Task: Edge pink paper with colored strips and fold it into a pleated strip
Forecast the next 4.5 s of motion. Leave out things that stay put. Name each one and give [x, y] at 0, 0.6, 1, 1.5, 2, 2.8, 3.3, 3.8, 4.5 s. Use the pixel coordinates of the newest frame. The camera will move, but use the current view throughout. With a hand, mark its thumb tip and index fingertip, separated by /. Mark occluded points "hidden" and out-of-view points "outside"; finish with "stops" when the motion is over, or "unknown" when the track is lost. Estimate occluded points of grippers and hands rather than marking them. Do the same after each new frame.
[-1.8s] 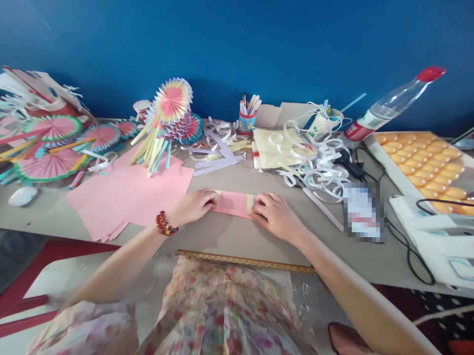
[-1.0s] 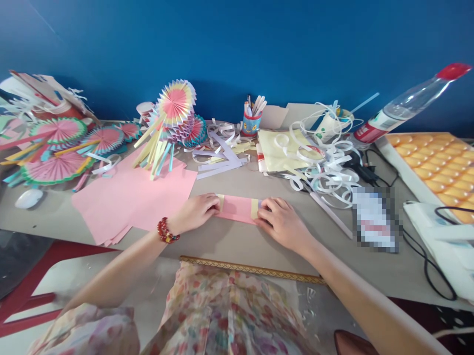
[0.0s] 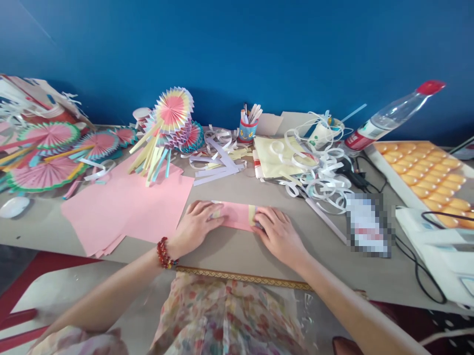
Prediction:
pleated pink paper with colored edging: [237, 216] [235, 215] [235, 214] [234, 217] [234, 214] [243, 221] [242, 222] [266, 217] [270, 207]
left hand: [213, 220]/[226, 217] [219, 253]/[229, 217] [216, 251]/[221, 217] [218, 253]/[221, 217] [229, 269]/[235, 226] [221, 249]/[222, 228] [235, 234]/[238, 241] [261, 218]/[264, 211] [271, 179]/[265, 189]
right hand: [256, 225]/[254, 224] [258, 245]/[248, 225] [257, 252]/[251, 225] [258, 255]/[253, 224] [248, 262]/[243, 227] [257, 240]/[250, 233] [262, 247]/[258, 234] [266, 192]/[279, 154] [277, 164]/[281, 130]

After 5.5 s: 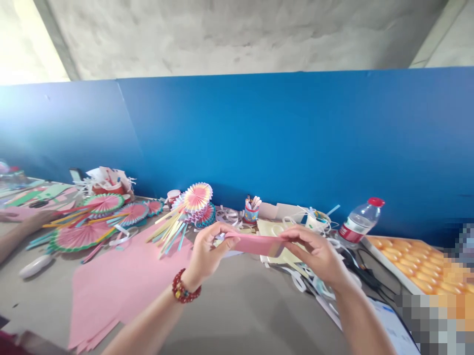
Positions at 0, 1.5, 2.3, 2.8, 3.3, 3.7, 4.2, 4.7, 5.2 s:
pleated pink paper with colored edging: [253, 245] [242, 220] [246, 256] [250, 265] [260, 278] [260, 268] [255, 267] [240, 331] outside
left hand: [237, 236]/[236, 240] [233, 228]/[238, 224] [245, 245]/[247, 252] [251, 253]/[253, 258] [259, 264]/[255, 273] [256, 260]/[248, 270] [246, 256]/[247, 258] [236, 280]/[233, 282] [252, 310]/[253, 307]
right hand: [287, 242]/[280, 237] [263, 249]/[256, 249] [262, 245]/[268, 217] [266, 251]/[265, 251] [269, 242]/[269, 244] [272, 239]/[272, 241] [276, 248]/[279, 250] [280, 354]/[279, 354] outside/[254, 328]

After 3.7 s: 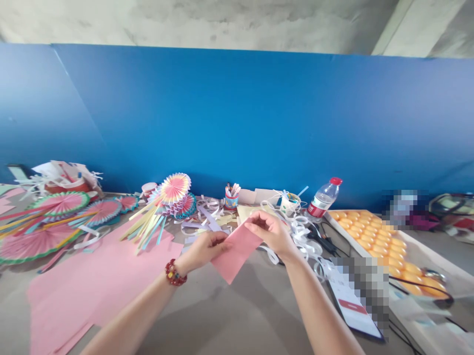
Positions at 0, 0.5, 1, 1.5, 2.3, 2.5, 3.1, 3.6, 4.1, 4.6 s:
pleated pink paper with colored edging: [237, 250] [233, 250] [219, 309] [227, 342] [231, 305] [229, 301] [226, 311] [225, 307] [224, 304] [222, 304]
left hand: [233, 243]/[226, 254] [223, 241]/[225, 243] [214, 264]/[213, 267] [229, 288]/[232, 285] [224, 310]/[226, 313] [210, 311]/[214, 313] [202, 329]/[204, 333] [205, 310]/[205, 316] [209, 302]/[205, 306] [208, 302]/[203, 311]
right hand: [247, 223]/[248, 224] [251, 230]/[254, 232] [254, 320]/[253, 320] [245, 343]/[230, 304] [243, 316]/[237, 314] [251, 316]/[242, 313] [250, 333]/[246, 338] [244, 315]/[245, 323] [244, 308]/[246, 317] [241, 308]/[244, 315]

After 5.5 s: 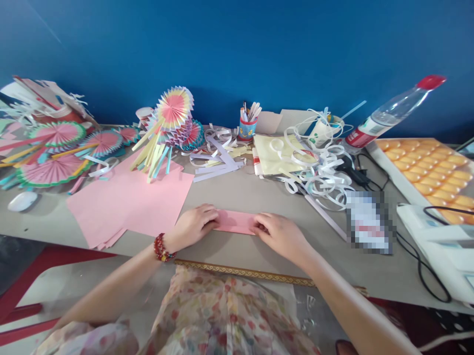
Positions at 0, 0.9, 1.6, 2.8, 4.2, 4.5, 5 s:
left hand: [218, 221]/[217, 226] [219, 220]/[215, 226] [218, 220]/[216, 225] [203, 237]/[222, 227] [214, 225]/[216, 222] [217, 228]/[218, 232] [213, 224]/[210, 215]
right hand: [255, 226]/[256, 230] [256, 224]/[261, 227] [256, 222]/[258, 226] [280, 235]/[257, 227] [259, 236]/[254, 237] [255, 239]/[257, 212] [263, 235]/[276, 206]

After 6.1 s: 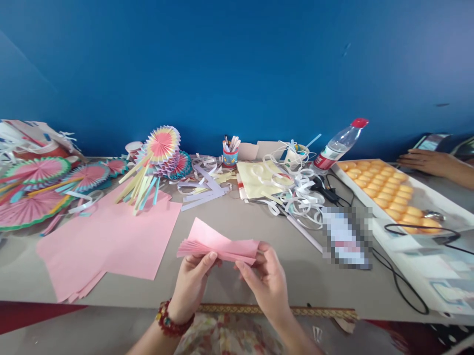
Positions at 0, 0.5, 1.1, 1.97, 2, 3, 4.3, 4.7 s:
pleated pink paper with colored edging: [220, 246] [216, 244] [213, 244] [208, 246] [207, 246] [216, 243] [228, 250] [228, 261]
left hand: [215, 252]/[216, 255] [213, 251]/[214, 253] [211, 252]/[211, 251] [223, 253]/[225, 254] [224, 254]/[226, 254] [214, 247]/[216, 246] [204, 254]/[204, 250] [202, 257]/[209, 261]
right hand: [240, 261]/[244, 250] [244, 259]/[250, 247] [242, 259]/[247, 262] [239, 260]/[243, 261] [239, 260]/[243, 261] [244, 256]/[246, 262] [254, 259]/[255, 263] [260, 259]/[249, 263]

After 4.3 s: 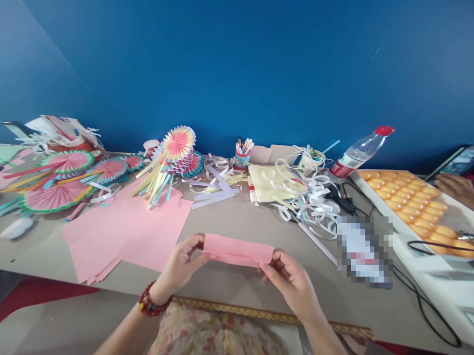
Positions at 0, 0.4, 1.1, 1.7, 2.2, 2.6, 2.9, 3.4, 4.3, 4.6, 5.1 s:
pleated pink paper with colored edging: [237, 251] [236, 262] [230, 266] [230, 258] stops
left hand: [214, 252]/[214, 249] [211, 256]/[217, 260] [207, 262]/[212, 264] [209, 252]/[206, 256] [210, 253]/[204, 256] [211, 251]/[204, 256] [211, 252]/[204, 257] [211, 252]/[204, 256] [208, 250]/[214, 238] [202, 253]/[228, 254] [205, 262]/[227, 258]
right hand: [264, 263]/[264, 267] [269, 264]/[257, 267] [259, 272]/[251, 276] [255, 262]/[254, 268] [256, 262]/[257, 268] [257, 261]/[258, 267] [257, 262]/[257, 265] [255, 261]/[258, 263] [259, 263]/[242, 260] [256, 266]/[237, 263] [259, 268]/[242, 265]

